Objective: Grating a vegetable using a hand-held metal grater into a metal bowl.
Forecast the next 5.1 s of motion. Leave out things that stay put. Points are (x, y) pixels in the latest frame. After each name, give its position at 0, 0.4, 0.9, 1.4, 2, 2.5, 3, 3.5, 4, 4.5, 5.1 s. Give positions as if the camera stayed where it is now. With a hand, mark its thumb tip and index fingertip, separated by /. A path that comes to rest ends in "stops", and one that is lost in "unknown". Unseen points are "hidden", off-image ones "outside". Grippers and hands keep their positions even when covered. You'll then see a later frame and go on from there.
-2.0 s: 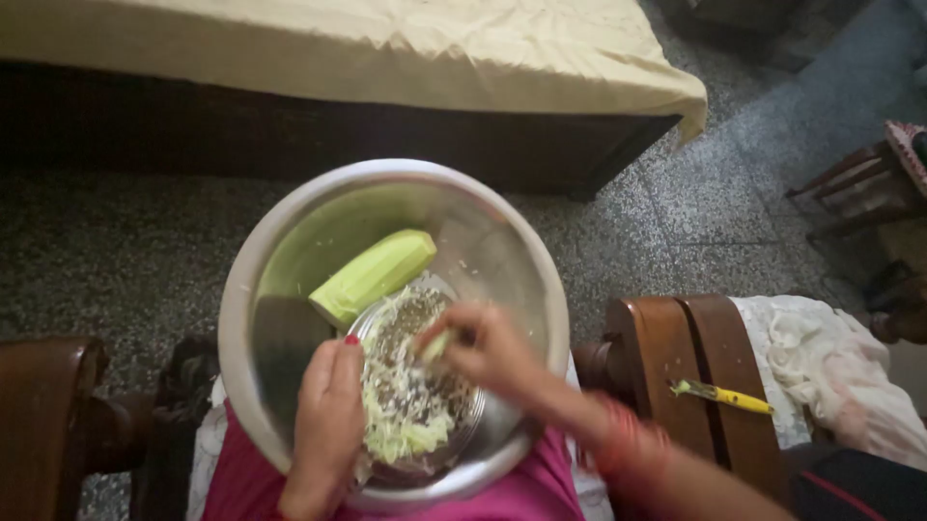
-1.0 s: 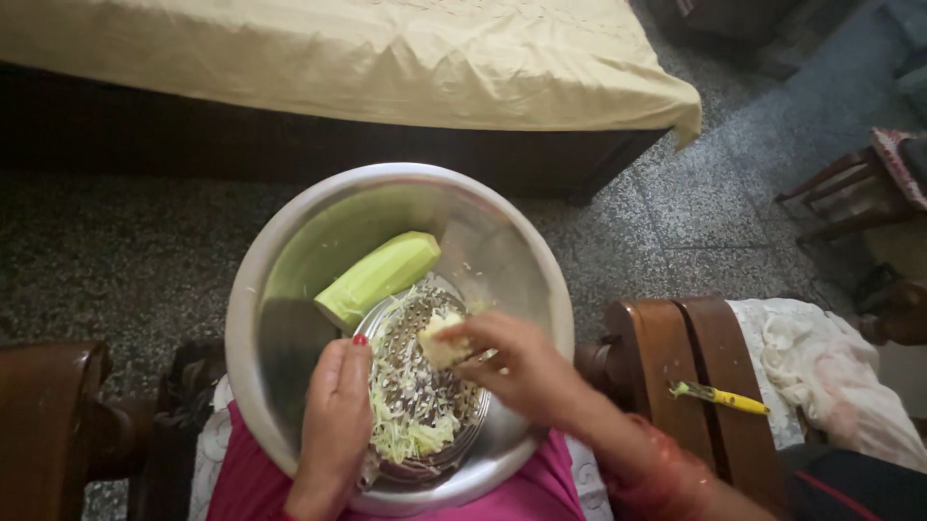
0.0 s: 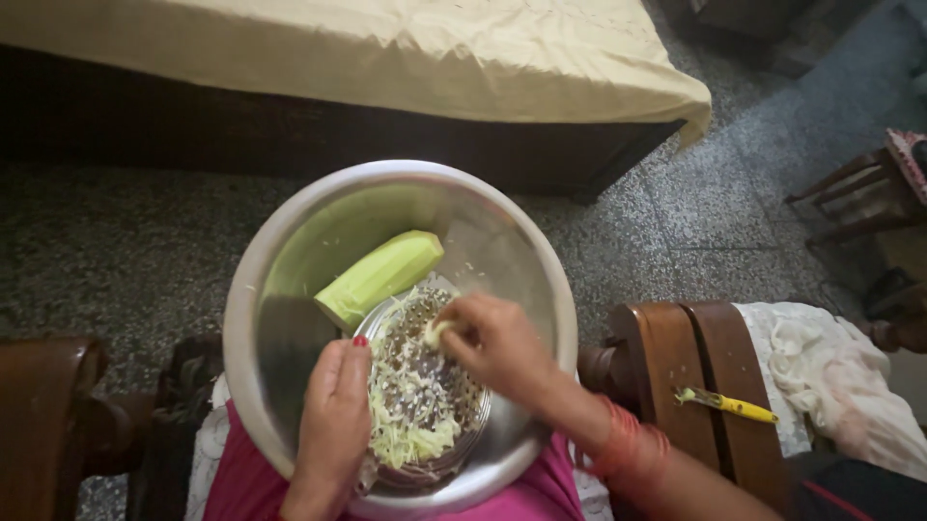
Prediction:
small pale gourd stub: (437, 334) (439, 335) (439, 324) (458, 332) (449, 327) (471, 315) (485, 310) (352, 344) hidden hidden hidden
left hand: (359, 348)/(378, 357) (357, 349)/(378, 358) (358, 350)/(379, 359) (354, 356)/(374, 361) (432, 358)/(407, 283) (435, 344)/(413, 242) (504, 342)/(483, 273) (344, 372)/(362, 316) unknown
right hand: (443, 334)/(441, 325) (449, 329)/(451, 322) (431, 345)/(427, 334) (466, 329)/(449, 315) (479, 306)/(457, 299) (503, 298)/(480, 287) (507, 312)/(491, 288) (484, 311)/(475, 300) (463, 317)/(454, 311) (451, 331)/(446, 322) (427, 279)/(413, 248)

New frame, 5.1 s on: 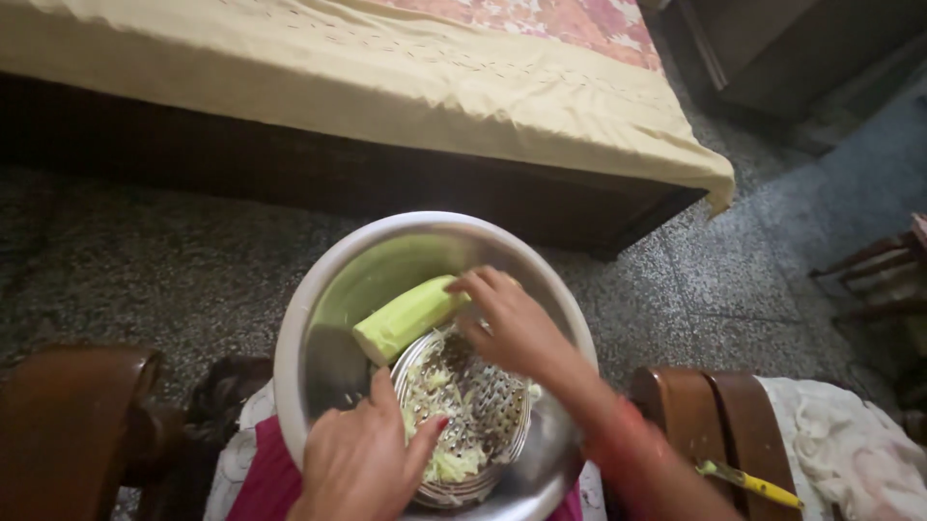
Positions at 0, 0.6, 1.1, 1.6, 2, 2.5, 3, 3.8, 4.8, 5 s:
round metal grater: (461, 414) (466, 424) (450, 403) (442, 395) (436, 395) (440, 406) (438, 398) (436, 404) stops
long peeled green gourd piece: (413, 316) (410, 325) (527, 291) (492, 321) (471, 349) (496, 292) (459, 349) (474, 303) (458, 324) (437, 349)
left hand: (441, 418)/(378, 377) (441, 422)/(390, 370) (429, 391)/(396, 356) (380, 369)/(401, 353) (392, 375)/(411, 356) (404, 392)/(406, 364) (408, 384)/(410, 356) (404, 388)/(407, 362) (398, 390)/(407, 366) (392, 389)/(401, 363)
right hand: (464, 318)/(454, 288) (427, 350)/(423, 296) (527, 329)/(504, 256) (474, 351)/(477, 286) (437, 343)/(457, 296) (463, 304)/(480, 276) (436, 346)/(456, 297) (438, 323)/(461, 282) (437, 345)/(454, 295) (418, 366)/(440, 310)

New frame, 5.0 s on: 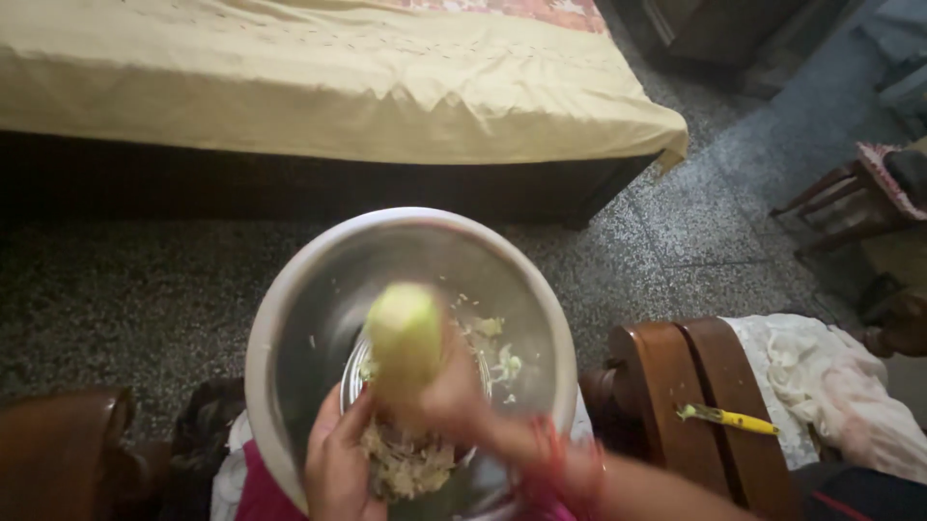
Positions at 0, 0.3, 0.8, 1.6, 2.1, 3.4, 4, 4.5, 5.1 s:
long peeled green gourd piece: (404, 344) (439, 298) (404, 386) (413, 326) (422, 295) (462, 309) (442, 280) (399, 342) (433, 291)
right hand: (386, 365)/(403, 305) (406, 325)/(423, 278) (383, 386)/(399, 312) (393, 356)/(408, 298) (395, 329)/(411, 276) (458, 308)/(503, 217) (422, 290)/(453, 230) (381, 354)/(405, 274) (404, 313)/(439, 246)

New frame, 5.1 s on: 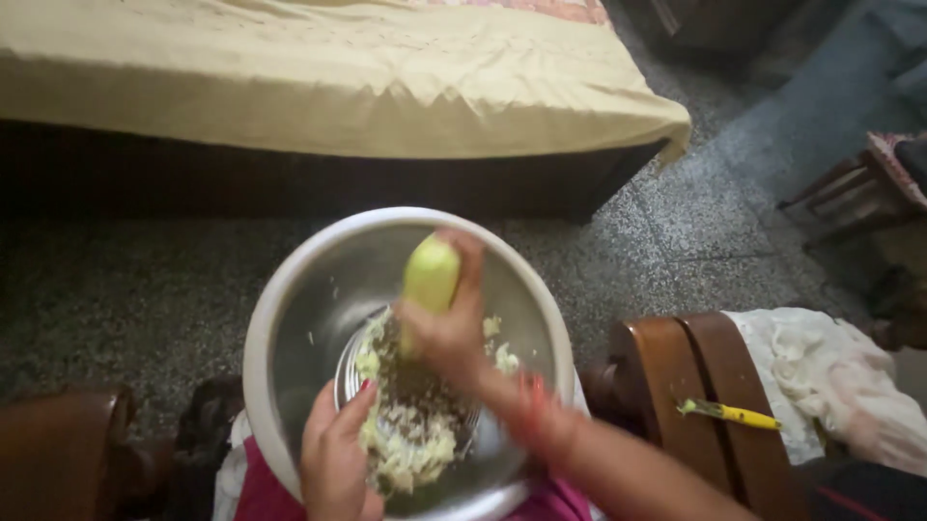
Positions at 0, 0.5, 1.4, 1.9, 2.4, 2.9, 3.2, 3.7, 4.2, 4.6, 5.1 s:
long peeled green gourd piece: (427, 292) (402, 343) (429, 289) (399, 373) (430, 300) (405, 313) (415, 301) (404, 359) (414, 293) (402, 289) (386, 333)
left hand: (366, 390)/(371, 364) (365, 394)/(371, 368) (379, 397)/(382, 371) (366, 391)/(375, 371) (375, 391)/(382, 368) (368, 384)/(372, 367) (372, 390)/(372, 370) (368, 401)/(362, 382) (370, 394)/(365, 374) stops
right hand: (399, 315)/(433, 247) (384, 355)/(414, 275) (406, 310)/(436, 244) (381, 369)/(416, 291) (405, 311)/(439, 247) (388, 336)/(415, 258) (394, 317)/(428, 247) (387, 364)/(419, 280) (386, 307)/(416, 241) (380, 300)/(412, 236) (374, 352)/(398, 273)

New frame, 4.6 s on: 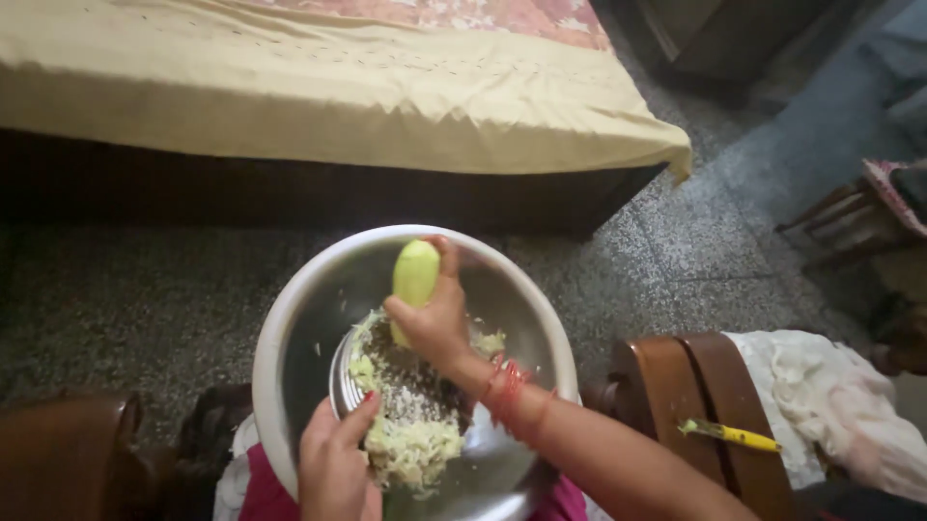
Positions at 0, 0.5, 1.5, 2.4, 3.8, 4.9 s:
round metal grater: (401, 398) (403, 404) (411, 401) (410, 407) (389, 335) (409, 371)
long peeled green gourd piece: (413, 291) (397, 333) (414, 296) (399, 337) hidden (473, 341)
left hand: (371, 394)/(375, 372) (364, 393)/(375, 376) (372, 391)/(384, 373) (366, 398)/(376, 381) (307, 372)/(329, 348) (364, 391)/(384, 350)
right hand: (391, 301)/(423, 240) (385, 351)/(410, 275) (393, 309)/(419, 249) (383, 365)/(407, 282) (424, 437)/(404, 390) (442, 369)/(494, 302)

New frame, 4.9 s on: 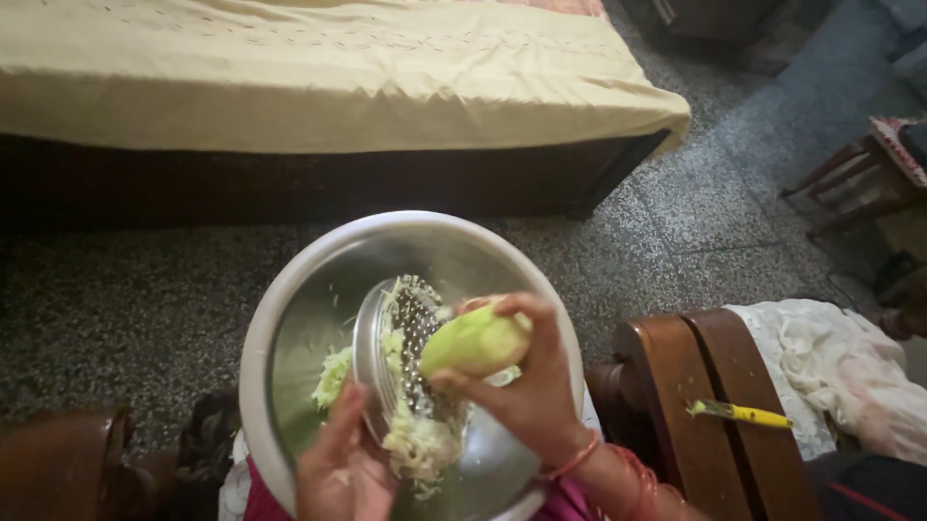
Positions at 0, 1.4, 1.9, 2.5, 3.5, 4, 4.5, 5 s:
round metal grater: (410, 376) (414, 404) (411, 401) (411, 408) (403, 405) (406, 394) stops
long peeled green gourd piece: (475, 344) (461, 363) (460, 374) (458, 353) (467, 364) (442, 386) (451, 337) (432, 403)
left hand: (364, 399)/(384, 355) (385, 421)/(383, 378) (376, 398)/(379, 371) (378, 398)/(377, 371) (374, 402)/(376, 370) (373, 399)/(374, 366) stops
right hand: (443, 376)/(495, 303) (443, 381)/(463, 336) (446, 405)/(464, 348) (443, 385)/(459, 335) (456, 403)/(468, 341) (436, 411)/(447, 362) (439, 375)/(451, 330) (431, 425)/(436, 366)

